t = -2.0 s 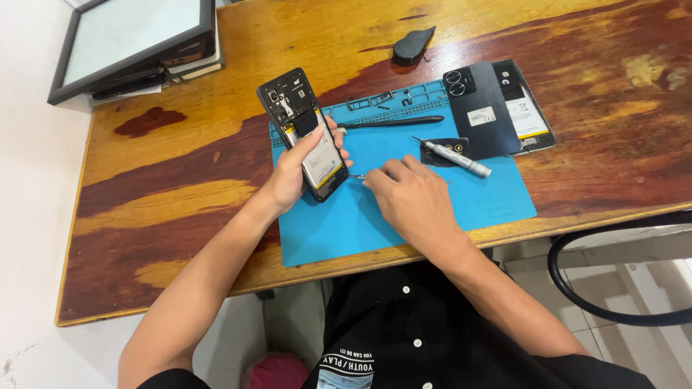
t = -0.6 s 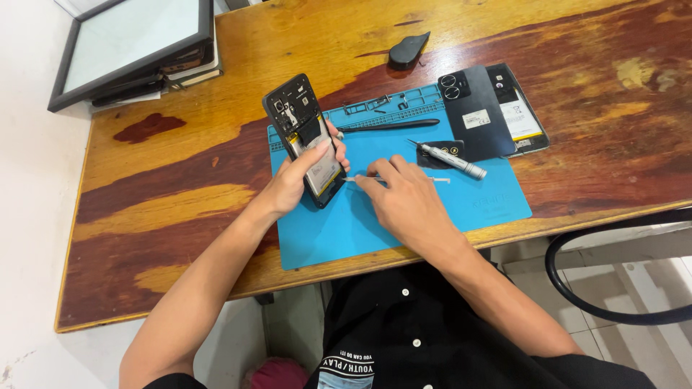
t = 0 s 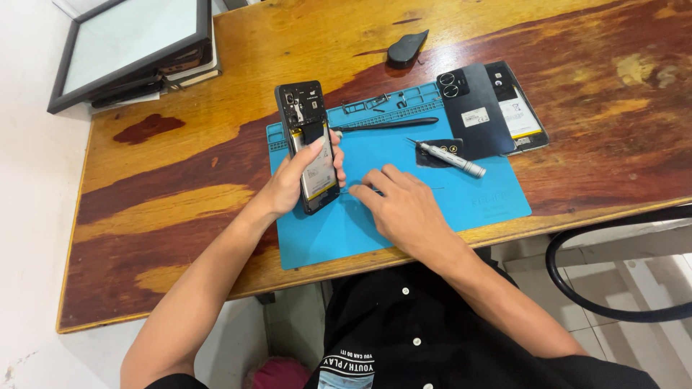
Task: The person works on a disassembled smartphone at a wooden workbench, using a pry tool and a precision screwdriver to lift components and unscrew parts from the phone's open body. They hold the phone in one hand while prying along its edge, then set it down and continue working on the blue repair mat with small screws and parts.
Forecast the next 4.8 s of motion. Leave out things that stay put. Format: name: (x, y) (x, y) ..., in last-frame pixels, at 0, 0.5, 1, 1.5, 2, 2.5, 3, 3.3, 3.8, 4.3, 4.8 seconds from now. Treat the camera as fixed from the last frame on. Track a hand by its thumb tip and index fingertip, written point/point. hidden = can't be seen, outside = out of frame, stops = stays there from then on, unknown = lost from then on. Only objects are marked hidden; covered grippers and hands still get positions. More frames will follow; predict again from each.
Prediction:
left hand: (315, 140)/(338, 141) (316, 138)/(338, 141) (315, 137)/(339, 140) (314, 138)/(337, 141) (312, 137)/(337, 141) (314, 134)/(338, 141) (314, 137)/(340, 146) (313, 140)/(337, 150) (313, 137)/(337, 146) (290, 123)/(333, 138) (300, 129)/(336, 144)
right hand: (371, 200)/(355, 189) (366, 201)/(352, 188) (359, 205)/(353, 193) (357, 207)/(350, 198) (364, 202)/(356, 195) (363, 200)/(360, 194) (368, 196)/(365, 189) (364, 191)/(370, 187) (367, 188)/(361, 172) (357, 202)/(357, 193) (358, 203)/(355, 193)

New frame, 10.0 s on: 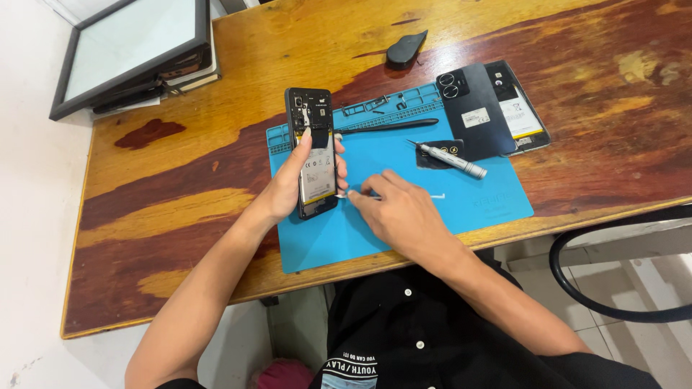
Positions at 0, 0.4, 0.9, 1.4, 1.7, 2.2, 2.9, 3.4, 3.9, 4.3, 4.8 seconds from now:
black smartphone with exposed battery and circuit board: (313, 153) (311, 154) (312, 153) (311, 154) (315, 158) (317, 160) (317, 161) (298, 147) (299, 148) (300, 148) (290, 145)
left hand: (303, 133)/(341, 150) (302, 132)/(340, 149) (302, 132)/(340, 150) (300, 131)/(339, 148) (304, 133)/(345, 151) (308, 137)/(348, 154) (309, 141)/(350, 155) (280, 124)/(328, 135) (283, 129)/(332, 139) (285, 130)/(333, 139) (262, 121)/(323, 133)
right hand: (359, 209)/(353, 196) (364, 206)/(355, 196) (363, 205)/(353, 198) (348, 208)/(350, 199) (352, 211)/(354, 201) (354, 212)/(356, 203) (351, 212)/(357, 203) (361, 192)/(363, 179) (356, 199)/(355, 186) stops

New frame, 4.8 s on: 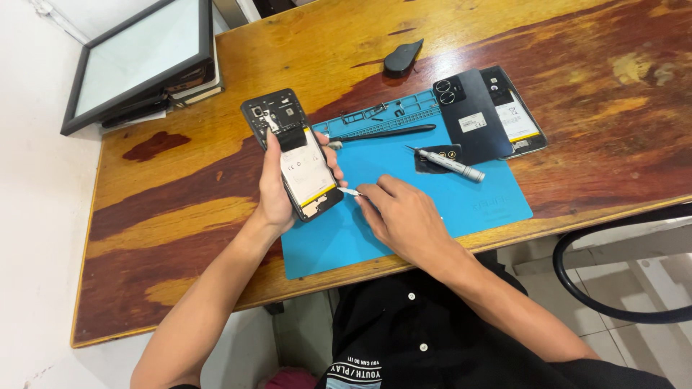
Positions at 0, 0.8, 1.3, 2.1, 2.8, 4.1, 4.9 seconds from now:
black smartphone with exposed battery and circuit board: (293, 155) (298, 156) (307, 159) (310, 161) (313, 161) (314, 163) (305, 156)
thin metal pry tool: (390, 203) (395, 203) (394, 206) (395, 200) (394, 202) (391, 203) (438, 179)
left hand: (265, 132)/(324, 142) (264, 132)/(324, 139) (287, 140)/(338, 149) (294, 143)/(340, 152) (296, 144)/(341, 150) (297, 146)/(343, 153) (288, 140)/(336, 146)
right hand: (359, 203)/(362, 193) (364, 198)/(366, 187) (362, 206)/(366, 200) (362, 206)/(363, 195) (369, 209)/(357, 197) (358, 210)/(357, 200) (406, 168)/(399, 149)

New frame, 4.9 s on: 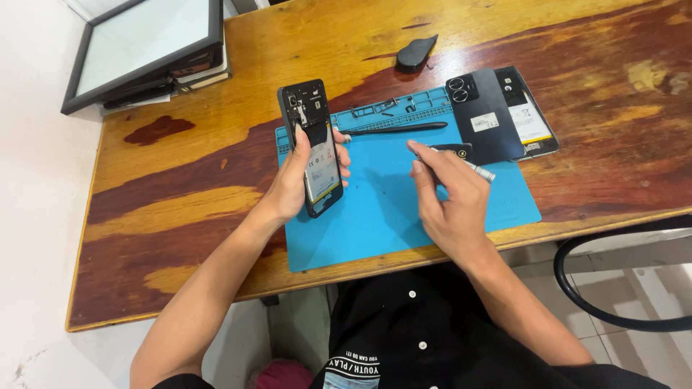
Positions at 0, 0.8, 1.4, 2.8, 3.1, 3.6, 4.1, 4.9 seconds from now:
black smartphone with exposed battery and circuit board: (311, 148) (312, 148) (323, 152) stops
thin metal pry tool: (446, 178) (431, 189) (423, 178) (427, 170) (429, 176) (431, 186) (391, 205) (403, 204)
left hand: (295, 132)/(342, 140) (295, 131)/(345, 140) (312, 129)/(349, 149) (310, 121)/(351, 149) (314, 120)/(355, 148) (310, 121)/(355, 147) (308, 127)/(357, 130) (312, 136)/(356, 138)
right hand: (413, 165)/(408, 146) (401, 193)/(401, 186) (400, 183)/(397, 171) (419, 176)/(397, 156) (423, 186)/(397, 166) (420, 197)/(397, 180) (380, 206)/(369, 194) (380, 206)/(371, 194)

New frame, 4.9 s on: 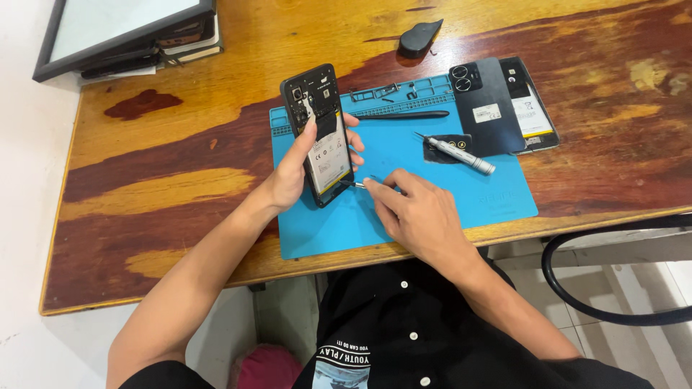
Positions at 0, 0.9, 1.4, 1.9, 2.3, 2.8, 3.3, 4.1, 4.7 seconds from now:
black smartphone with exposed battery and circuit board: (319, 135) (315, 137) (319, 140) (322, 140) (326, 139) (328, 139) (327, 138) (327, 137) (334, 136)
thin metal pry tool: (398, 194) (389, 193) (390, 194) (389, 196) (391, 187) (391, 187) (391, 188) (382, 191) (389, 189)
left hand: (307, 120)/(353, 124) (321, 124)/(344, 129) (341, 157)/(348, 131) (351, 156)/(351, 129) (350, 150)/(351, 129) (350, 150)/(354, 133) (347, 144)/(354, 133) (343, 141)/(353, 134) (352, 139)/(356, 134)

